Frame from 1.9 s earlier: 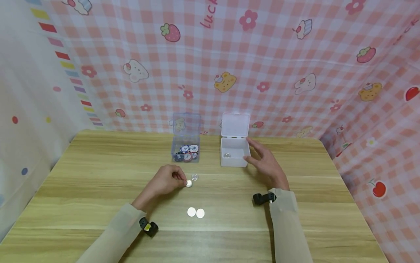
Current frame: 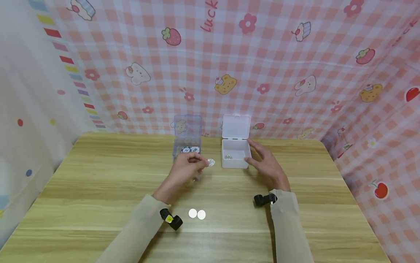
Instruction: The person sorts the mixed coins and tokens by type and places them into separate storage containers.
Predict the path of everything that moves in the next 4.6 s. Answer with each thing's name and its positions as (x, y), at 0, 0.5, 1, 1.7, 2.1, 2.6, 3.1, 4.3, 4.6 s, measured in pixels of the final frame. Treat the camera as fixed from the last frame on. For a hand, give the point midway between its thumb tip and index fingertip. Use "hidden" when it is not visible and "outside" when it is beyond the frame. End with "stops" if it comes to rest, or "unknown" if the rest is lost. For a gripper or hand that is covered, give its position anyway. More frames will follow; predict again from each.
silver coin: (211, 162) (220, 153) (226, 144) (227, 141) (227, 141) (225, 153) stops
left hand: (207, 161) (215, 153) (222, 143) (222, 140) (223, 139) (219, 136) (220, 140) (211, 166) (207, 171)

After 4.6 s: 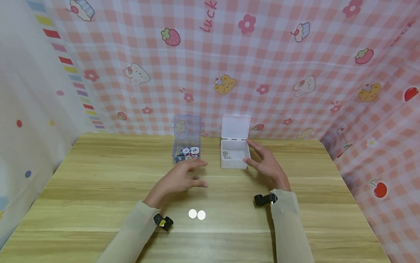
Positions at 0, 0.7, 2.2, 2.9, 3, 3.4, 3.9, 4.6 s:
silver coin: (196, 178) (196, 179) (196, 180) (196, 179) (196, 178) (202, 174) (210, 168) (215, 159)
left hand: (207, 172) (197, 175) (195, 178) (195, 177) (195, 176) (200, 172) (208, 166) (212, 158)

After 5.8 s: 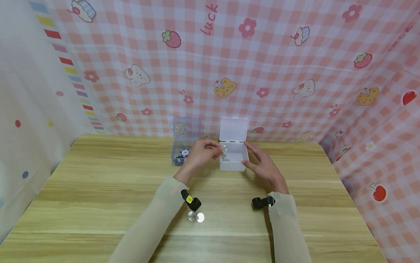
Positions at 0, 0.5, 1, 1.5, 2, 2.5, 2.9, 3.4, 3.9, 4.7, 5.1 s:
silver coin: (224, 148) (229, 145) (234, 149) (234, 156) stops
left hand: (221, 148) (226, 144) (229, 143) (227, 143) (227, 147) (230, 158) (223, 165) (209, 172) (200, 185) (193, 207) (193, 206)

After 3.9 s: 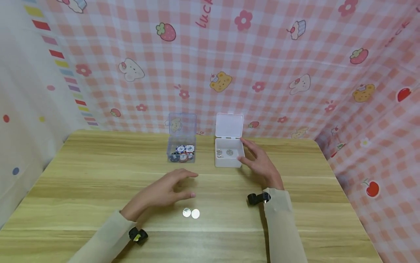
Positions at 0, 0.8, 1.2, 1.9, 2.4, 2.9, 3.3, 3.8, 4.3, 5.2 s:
silver coin: (186, 212) (187, 212) (188, 209) (188, 206) (187, 206) (188, 205) (192, 194) (200, 183) (206, 173) (218, 154)
left hand: (196, 182) (188, 204) (189, 203) (189, 203) (188, 202) (188, 201) (191, 192) (197, 180) (203, 171) (214, 154)

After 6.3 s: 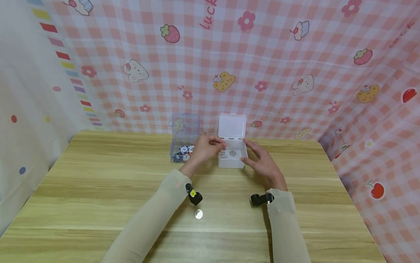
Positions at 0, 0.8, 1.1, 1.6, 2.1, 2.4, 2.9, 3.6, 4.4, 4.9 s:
silver coin: (227, 145) (222, 153) stops
left hand: (224, 144) (222, 146) (222, 150) (219, 162) (212, 176) (208, 187) (204, 200) (202, 208) stops

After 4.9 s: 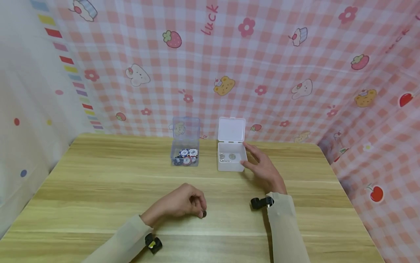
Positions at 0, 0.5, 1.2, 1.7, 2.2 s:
silver coin: (203, 213) (208, 197) (213, 171) (221, 159) (227, 149)
left hand: (202, 209) (206, 193) (210, 169) (217, 158) (223, 148)

